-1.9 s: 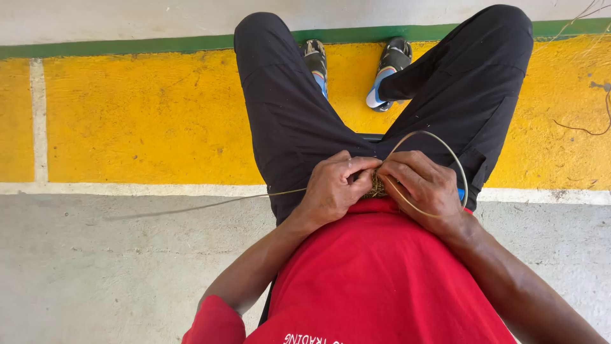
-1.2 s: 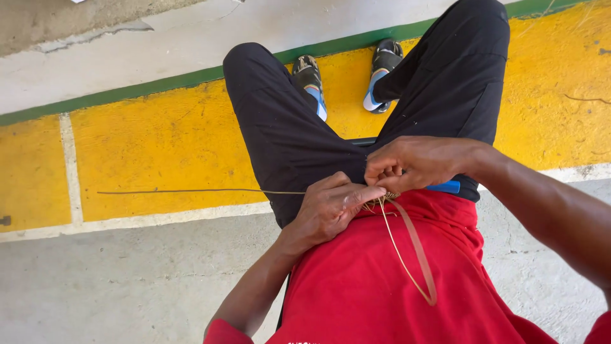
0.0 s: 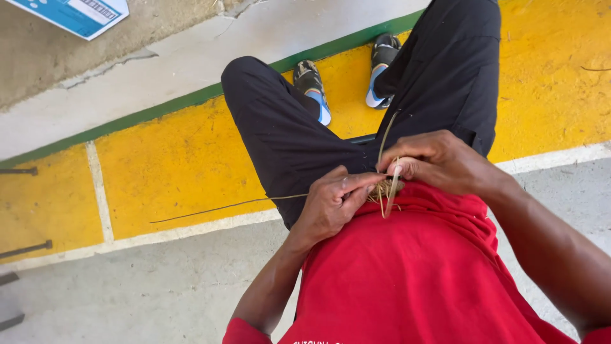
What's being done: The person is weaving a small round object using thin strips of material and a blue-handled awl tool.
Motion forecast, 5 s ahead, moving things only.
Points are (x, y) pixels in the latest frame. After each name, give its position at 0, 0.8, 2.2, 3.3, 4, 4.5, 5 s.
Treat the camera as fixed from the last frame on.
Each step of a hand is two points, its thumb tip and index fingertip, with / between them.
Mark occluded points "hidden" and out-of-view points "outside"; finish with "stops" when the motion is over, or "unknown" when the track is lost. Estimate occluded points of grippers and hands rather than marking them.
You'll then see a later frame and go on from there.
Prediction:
thin weaving strip: (390, 201) (382, 183) (411, 94) (373, 145) (351, 147) (363, 38) (392, 101)
left hand: (369, 190)/(379, 174) (361, 180)/(372, 168) (366, 171)/(372, 163) (363, 178)/(373, 170) (364, 181)/(374, 174) (370, 175)/(379, 169) (370, 172)/(378, 165)
right hand: (392, 169)/(388, 172) (377, 148)/(370, 152) (388, 176)/(387, 165) (399, 123)/(390, 117) (294, 61)/(291, 66) (409, 130)/(408, 113) (389, 175)/(385, 165)

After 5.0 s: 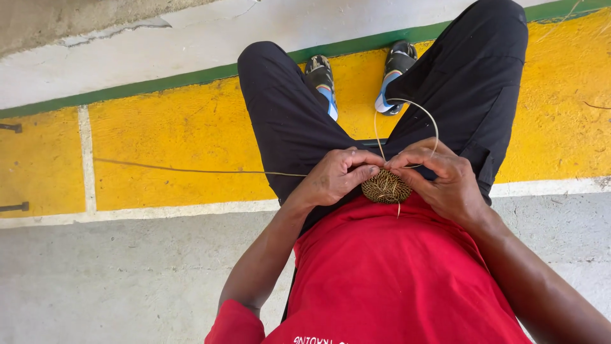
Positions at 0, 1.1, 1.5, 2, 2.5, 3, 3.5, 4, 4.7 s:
small round woven disc: (386, 185) (383, 187) (382, 189) (380, 190) (382, 189) (382, 189) (378, 195) (376, 195) (360, 191)
thin weaving strip: (409, 101) (417, 134) (420, 145) (420, 163) (424, 116) (419, 120) (442, 271) (410, 199) (413, 244)
left hand: (376, 171)/(385, 165) (376, 173)/(383, 162) (378, 175)/(385, 164) (376, 177)/(383, 168) (379, 175)/(378, 174) (381, 179)/(378, 179) (373, 203)/(369, 193) (370, 199)/(366, 191) (359, 202)/(339, 193)
right hand: (396, 176)/(393, 165) (391, 182)/(392, 169) (392, 183)/(394, 173) (390, 190)/(388, 178) (390, 186)/(396, 175) (390, 186)/(393, 180) (378, 193)/(378, 189) (405, 117)/(401, 113) (384, 207)/(377, 197)

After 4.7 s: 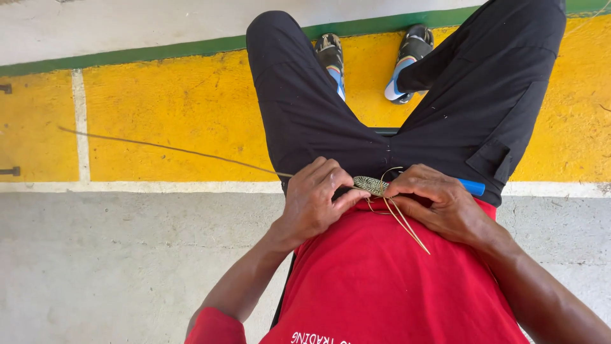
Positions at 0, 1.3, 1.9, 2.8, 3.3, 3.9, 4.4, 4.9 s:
small round woven disc: (369, 185) (385, 183) (384, 177) (391, 179) (385, 174) (382, 174) (382, 176) (387, 178)
thin weaving strip: (420, 244) (439, 204) (417, 210) (414, 89) (460, 83) (450, 99) (442, 214) (408, 217)
left hand: (368, 197)/(349, 186) (382, 182)/(388, 171) (380, 168)/(392, 161) (386, 171)/(397, 166) (380, 163)/(388, 161) (380, 159)/(390, 154) (380, 164)/(393, 154) (375, 169)/(392, 160)
right hand: (393, 204)/(386, 193) (400, 179)/(396, 171) (412, 161)/(407, 154) outside (493, 110)/(498, 93) (399, 173)/(399, 166) (404, 170)/(398, 161) (412, 129)/(411, 121)

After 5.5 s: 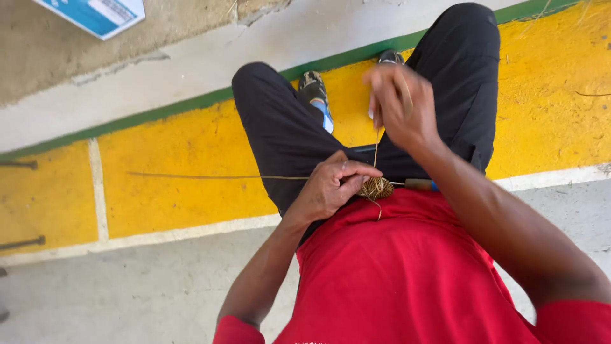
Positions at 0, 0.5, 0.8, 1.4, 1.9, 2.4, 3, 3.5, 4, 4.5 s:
thin weaving strip: (378, 139) (392, 87) (382, 78) (414, 123) (418, 142) (419, 148) (387, 262) (389, 193) (386, 96) (401, 86)
left hand: (365, 180)/(377, 172) (366, 175)/(371, 166) (369, 177)/(376, 169) (369, 175)/(378, 167) (370, 177)/(378, 167) (369, 179)/(376, 169) (370, 192)/(383, 185) (373, 180)/(381, 172) (372, 180)/(380, 170) (371, 175)/(380, 168)
right hand: (375, 84)/(369, 89) (454, 13)/(441, 27) (396, 160)/(401, 146) (385, 183)/(384, 175) (383, 185)/(384, 176) (381, 186)/(384, 178) (383, 182)/(376, 180) (383, 156)/(385, 158) (400, 13)/(407, 34) (404, 166)/(406, 150)

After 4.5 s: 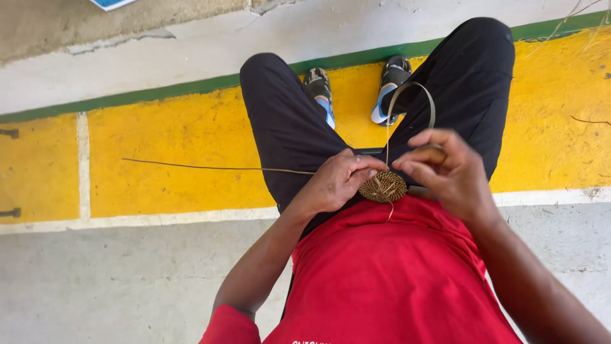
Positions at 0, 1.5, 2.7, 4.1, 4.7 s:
small round woven disc: (383, 186) (379, 190) (356, 167) (376, 170) (379, 171)
blue-handled awl: (420, 192) (420, 192) (420, 192) (389, 188) (392, 187)
thin weaving strip: (415, 84) (420, 142) (407, 124) (435, 131) (436, 131)
left hand: (374, 172)/(383, 166) (373, 177)/(382, 166) (349, 159)/(350, 151) (375, 177)/(366, 172) (379, 179)/(370, 173)
right hand: (410, 165)/(414, 149) (390, 187)/(391, 174) (416, 181)/(419, 159) (395, 208)/(385, 177) (396, 207)/(386, 176)

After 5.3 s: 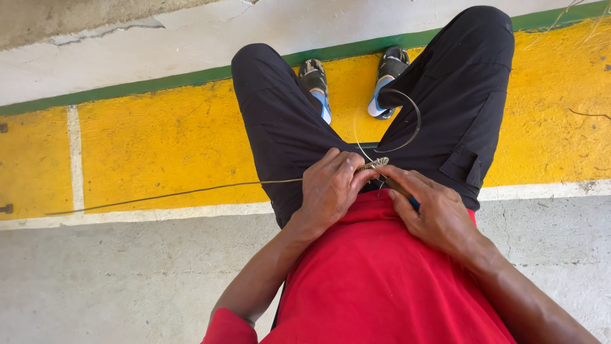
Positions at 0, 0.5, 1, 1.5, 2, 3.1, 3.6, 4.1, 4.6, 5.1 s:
small round woven disc: (373, 165) (366, 161) (367, 163) (373, 165) (373, 165) (373, 165) (371, 164) (377, 165) (384, 166) (387, 161)
blue-handled awl: (403, 194) (407, 177) (402, 191) (404, 191) (402, 192) (402, 189) (404, 180) (403, 183) (405, 190) (405, 188)
thin weaving strip: (413, 103) (422, 88) (413, 95) (422, 101) (429, 104) (417, 101) (420, 103) (425, 106) (429, 110) (438, 111)
left hand: (375, 174)/(360, 168) (360, 169)/(341, 166) (373, 170)/(372, 154) (372, 172)/(374, 163) (373, 174)/(374, 163) (374, 170)/(375, 159) (377, 172)/(380, 159) (381, 173)/(383, 162) stops
right hand: (389, 195)/(382, 164) (391, 179)/(389, 154) (389, 194)/(383, 162) (390, 196)/(385, 168) (389, 199)/(383, 168) (389, 192)/(382, 162) (390, 188)/(384, 162) (391, 188)/(386, 161) (396, 193)/(389, 162) (396, 192)/(388, 163)

